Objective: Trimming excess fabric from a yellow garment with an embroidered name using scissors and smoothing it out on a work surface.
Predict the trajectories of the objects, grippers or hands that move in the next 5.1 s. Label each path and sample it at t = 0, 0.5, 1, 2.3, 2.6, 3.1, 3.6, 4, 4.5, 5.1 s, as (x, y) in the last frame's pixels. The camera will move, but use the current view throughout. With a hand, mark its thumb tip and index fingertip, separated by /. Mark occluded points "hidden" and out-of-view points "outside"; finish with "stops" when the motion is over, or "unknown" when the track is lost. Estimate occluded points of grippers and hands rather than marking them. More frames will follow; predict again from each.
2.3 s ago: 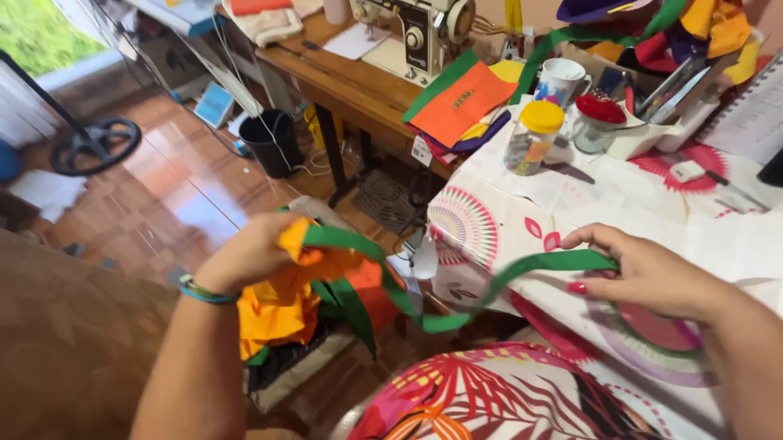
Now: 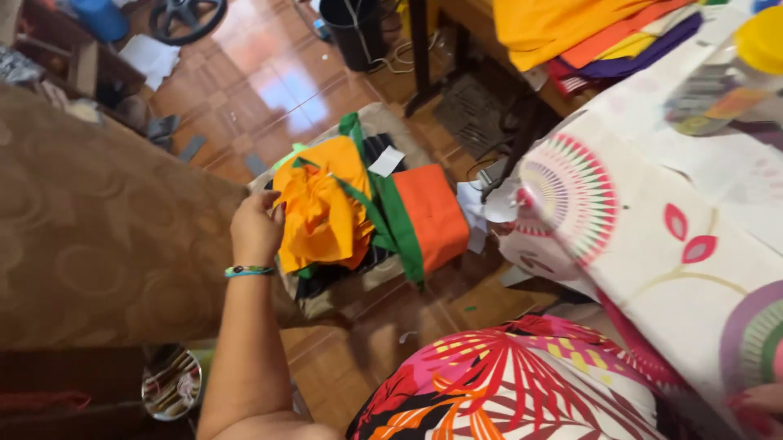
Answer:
yellow bag embroidered BRUNO: (322, 218) (314, 219) (298, 219) (704, 359) (708, 351) (719, 357) (698, 337) (745, 416) (738, 371) (719, 325)
left hand: (283, 205)/(277, 196) (357, 195)/(312, 182) (268, 186)/(267, 185) (745, 341)/(765, 314) (728, 284)/(753, 272) (740, 372)/(771, 340) (759, 331)/(762, 284) outside (730, 281)/(679, 385) outside

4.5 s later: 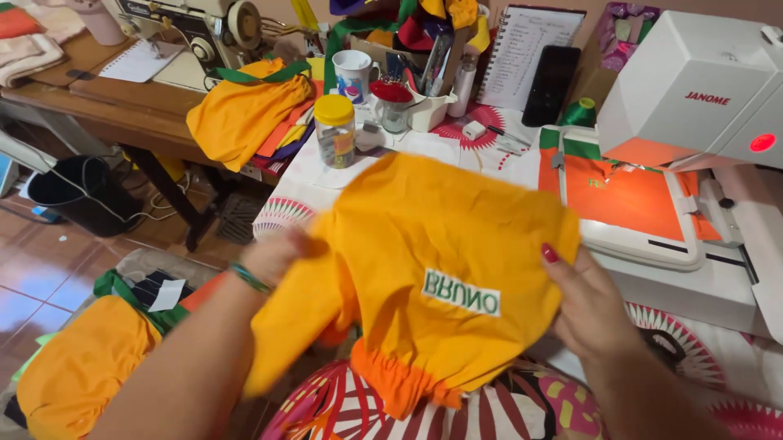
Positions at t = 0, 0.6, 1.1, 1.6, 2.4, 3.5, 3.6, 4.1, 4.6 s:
yellow bag embroidered BRUNO: (428, 275) (427, 255) (395, 223) (387, 233) (424, 280) (450, 301) (447, 309) (456, 319) (452, 324)
left hand: (310, 220)/(360, 292) (416, 215)/(416, 219) (406, 257)/(414, 234) (360, 240)/(318, 243) (397, 318)/(414, 324) (447, 305)/(455, 288) (430, 303)/(440, 288) (457, 332)/(457, 309) (463, 338)/(465, 314)
right hand: (549, 249)/(536, 227) (518, 267)/(511, 260) (643, 345)/(626, 333) (615, 368)/(595, 356) (406, 351)/(394, 352) (471, 307)/(446, 283) (458, 292)/(445, 281) (437, 262)/(465, 265) (424, 275)/(442, 279)

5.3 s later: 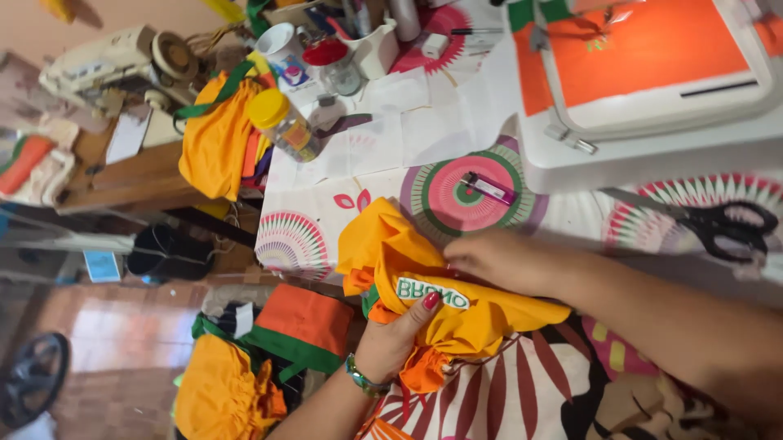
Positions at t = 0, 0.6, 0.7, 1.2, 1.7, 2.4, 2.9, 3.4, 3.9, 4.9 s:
yellow bag embroidered BRUNO: (428, 287) (426, 265) (427, 264) (443, 267) (444, 270) (447, 272) (448, 277) (444, 271) stops
black-handled scissors: (697, 220) (697, 220) (697, 220) (697, 229) (708, 235) (546, 259) (549, 262) (548, 268) (552, 275) (562, 278)
left hand: (430, 296)/(433, 277) (453, 241)/(455, 243) (462, 249)/(461, 252) (473, 277)/(485, 274) (459, 306)/(473, 282) (460, 306)/(480, 287) (453, 293)/(477, 288) (466, 297)/(471, 278) (467, 293)/(474, 277) (473, 279)/(491, 279)
right hand: (450, 268)/(446, 273) (475, 268)/(451, 287) (514, 296)/(513, 309) (748, 251)/(735, 221) (755, 264)/(716, 220) (566, 269)/(561, 241) (571, 276)/(556, 243) (573, 283)/(555, 252) (583, 292)/(560, 258) (593, 298)/(573, 264)

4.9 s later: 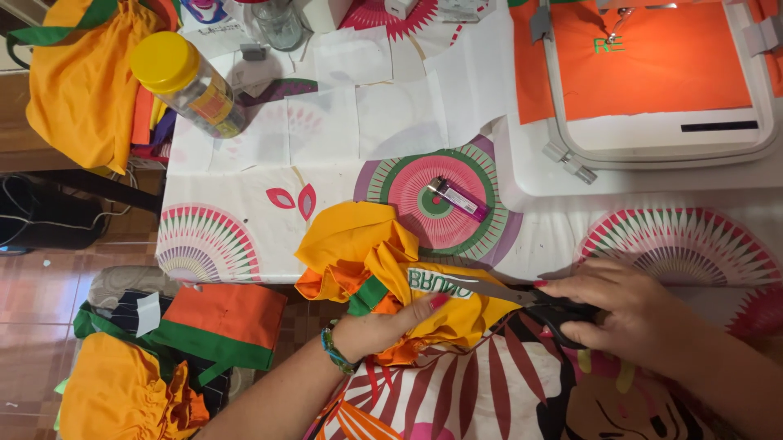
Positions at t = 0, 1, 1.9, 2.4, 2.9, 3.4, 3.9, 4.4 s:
black-handled scissors: (532, 302) (514, 299) (504, 298) (500, 298) (501, 298) (492, 300) stops
left hand: (438, 302)/(453, 293) (429, 304)/(436, 293) (433, 301)/(443, 286) (433, 302)/(437, 295) (433, 303)/(444, 290) (436, 305)/(456, 283) (438, 303)/(466, 279) (439, 306)/(470, 284)
right hand: (563, 327)/(546, 290) (533, 318)/(527, 282) (526, 315)/(521, 283) (522, 318)/(514, 282) (527, 320)/(515, 285) (519, 322)/(507, 284) stops

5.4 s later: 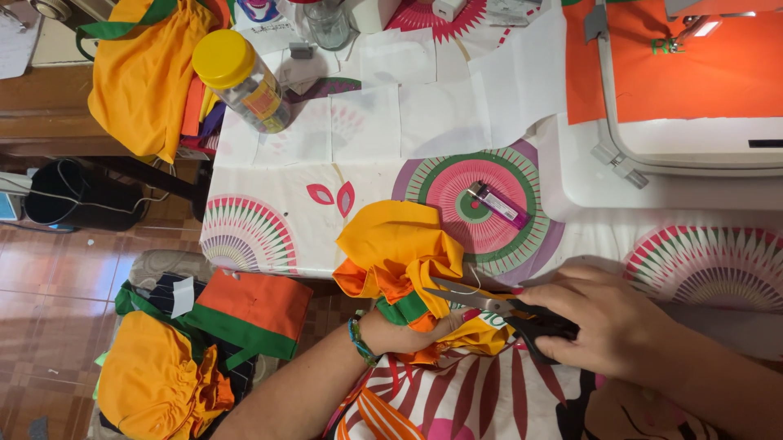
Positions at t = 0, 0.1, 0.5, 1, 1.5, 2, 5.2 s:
black-handled scissors: (509, 310) (509, 311) (511, 312) (511, 312) (520, 311) (658, 264) (675, 262)
left hand: (464, 314)/(481, 292) (464, 314)/(481, 293) (468, 312)/(493, 294) (468, 313)/(497, 293) (469, 310)/(495, 286) (445, 324)/(461, 313) unknown
right hand: (537, 335)/(525, 295) (536, 335)/(524, 295) (537, 337)/(528, 296) (535, 340)/(525, 298) (552, 341)/(537, 294) (692, 294)/(698, 264) unknown

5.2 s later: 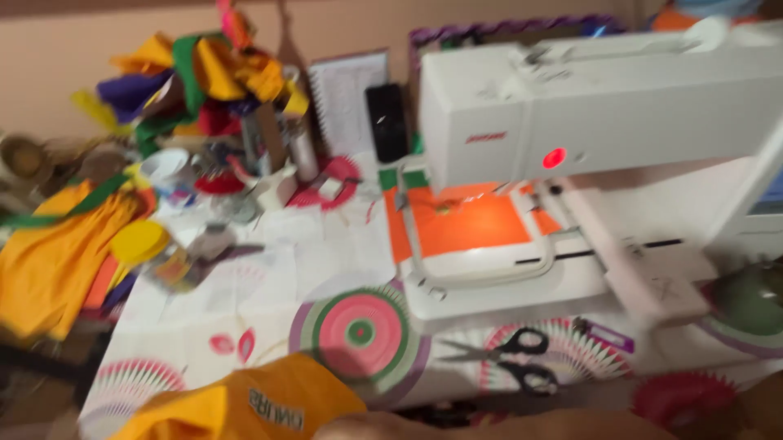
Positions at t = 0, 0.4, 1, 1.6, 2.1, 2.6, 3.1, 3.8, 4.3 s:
yellow bag embroidered BRUNO: hidden (294, 405) (307, 375) (273, 364) (297, 366) stops
black-handled scissors: (499, 357) (499, 357) (499, 357) (499, 357) (499, 357) (508, 380) (468, 417) (399, 379) (403, 383)

